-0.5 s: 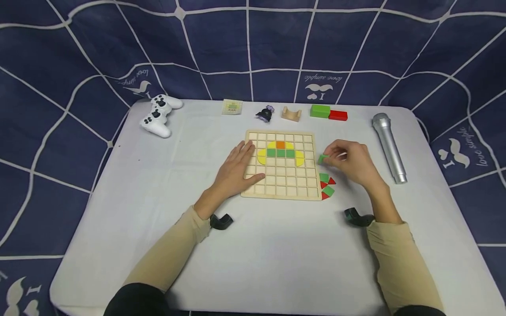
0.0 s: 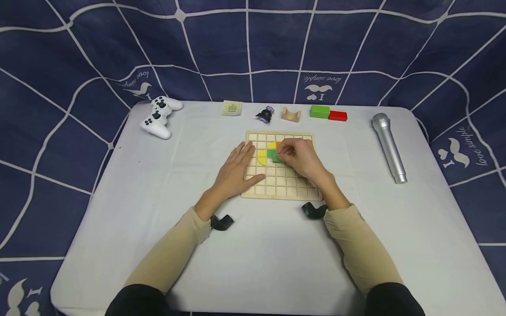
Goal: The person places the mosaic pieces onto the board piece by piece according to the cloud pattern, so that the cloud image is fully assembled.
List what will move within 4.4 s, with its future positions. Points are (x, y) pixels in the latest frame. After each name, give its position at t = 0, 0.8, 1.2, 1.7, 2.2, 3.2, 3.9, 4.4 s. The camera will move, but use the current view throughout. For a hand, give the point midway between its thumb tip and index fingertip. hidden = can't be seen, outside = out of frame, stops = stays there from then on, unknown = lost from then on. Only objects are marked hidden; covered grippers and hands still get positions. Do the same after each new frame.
green square mosaic tile: (324, 178) (324, 178) (324, 178) (324, 178) (325, 174) (281, 162) stops
right hand: (275, 156) (268, 164) (288, 170) (326, 174) (323, 175) (279, 160) (280, 156) (319, 160)

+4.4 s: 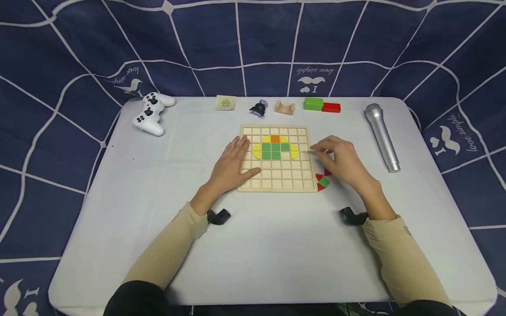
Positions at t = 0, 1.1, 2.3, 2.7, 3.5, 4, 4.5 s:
green square mosaic tile: (323, 182) (323, 181) (284, 155) stops
red triangle mosaic tile: (327, 173) (327, 173) hidden hidden (326, 169) (277, 160) (274, 165)
right hand: (313, 153) (327, 184) (283, 153) (295, 156) (322, 171) (275, 161) (270, 165)

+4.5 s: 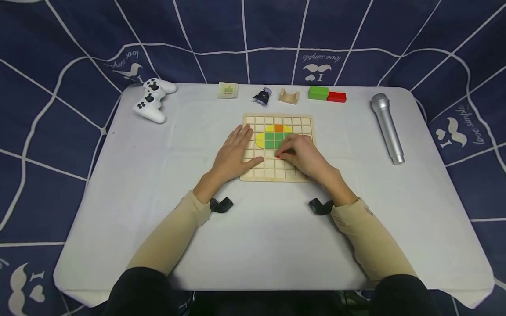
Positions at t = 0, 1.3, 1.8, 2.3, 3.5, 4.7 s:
red triangle mosaic tile: hidden hidden hidden (323, 166) (289, 155) (291, 156)
right hand: (274, 156) (281, 152) (302, 153) (323, 168) (286, 154) (324, 172)

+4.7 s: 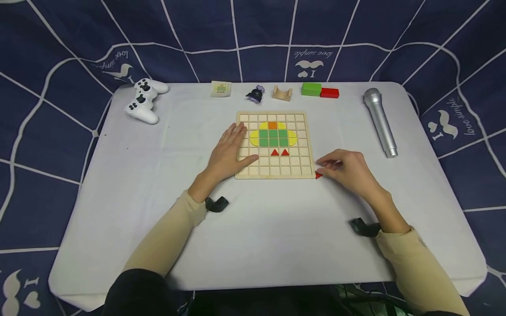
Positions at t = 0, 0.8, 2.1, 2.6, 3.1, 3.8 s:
red triangle mosaic tile: (318, 175) (319, 173) (263, 152) stops
right hand: (318, 168) (317, 175) (261, 150) (263, 154) (265, 158) (281, 160)

